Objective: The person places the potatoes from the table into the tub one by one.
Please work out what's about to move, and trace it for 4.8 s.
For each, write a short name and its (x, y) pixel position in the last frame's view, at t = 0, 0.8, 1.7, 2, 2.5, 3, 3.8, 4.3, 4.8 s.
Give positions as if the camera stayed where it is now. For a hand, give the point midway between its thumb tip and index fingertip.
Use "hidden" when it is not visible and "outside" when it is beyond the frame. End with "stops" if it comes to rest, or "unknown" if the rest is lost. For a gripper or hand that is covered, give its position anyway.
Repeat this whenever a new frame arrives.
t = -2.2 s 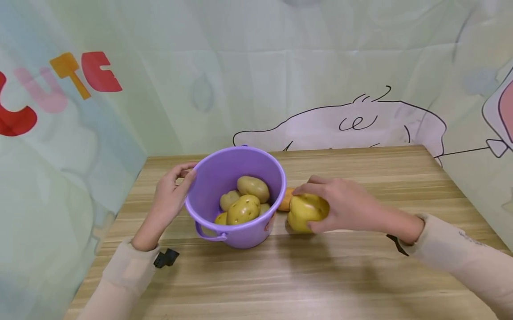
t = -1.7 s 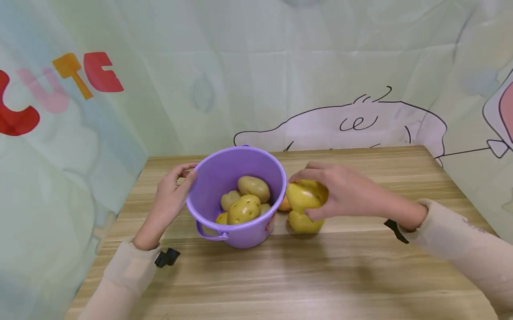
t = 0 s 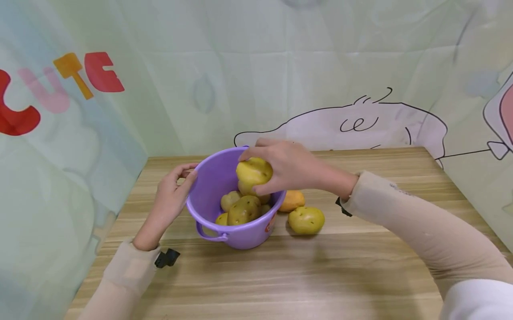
large smooth yellow potato: (254, 173) (264, 199) stops
right hand: (239, 176) (246, 175) (274, 173) (283, 181) (284, 202) (286, 211) (287, 221) stops

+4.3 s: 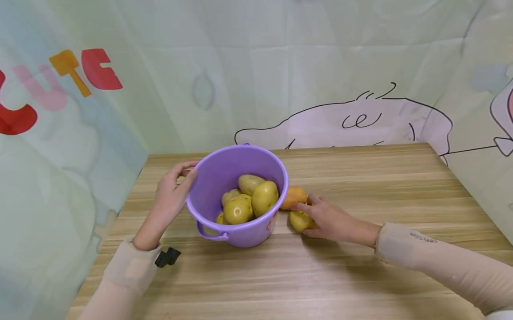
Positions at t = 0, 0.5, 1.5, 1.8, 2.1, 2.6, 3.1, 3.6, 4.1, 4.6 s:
yellow potato with dark spots: (305, 219) (305, 219) (311, 210) (315, 202) (318, 195) (321, 179) (313, 163) (297, 155) (270, 159) (249, 168)
right hand: (289, 220) (290, 220) (294, 211) (297, 204) (300, 197) (303, 181) (295, 166) (278, 158) (252, 162) (234, 171)

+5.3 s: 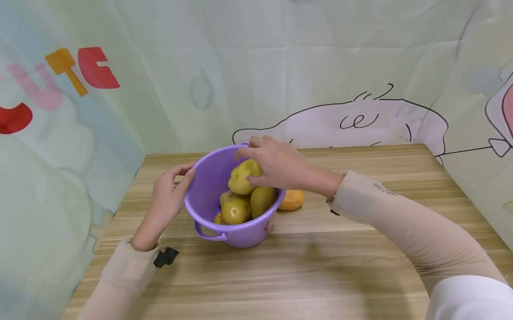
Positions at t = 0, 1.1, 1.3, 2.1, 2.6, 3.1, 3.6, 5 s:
yellow potato with dark spots: (244, 177) (221, 188) stops
orange-brown potato: (291, 199) (291, 199) (291, 199) (291, 199) (291, 199) (290, 197) (289, 197) (300, 180)
right hand: (234, 170) (267, 155) (274, 155) (280, 176) (275, 189) (271, 195) (272, 196) (286, 183)

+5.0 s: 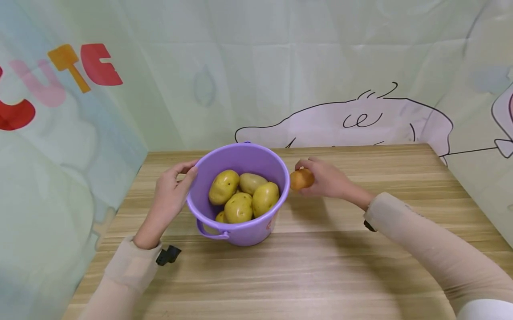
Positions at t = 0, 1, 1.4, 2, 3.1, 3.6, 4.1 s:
orange-brown potato: (302, 180) (307, 153) (299, 146) (285, 143) (260, 156) (253, 164) (253, 173)
right hand: (288, 182) (292, 156) (284, 149) (272, 147) (246, 160) (240, 167) (241, 168)

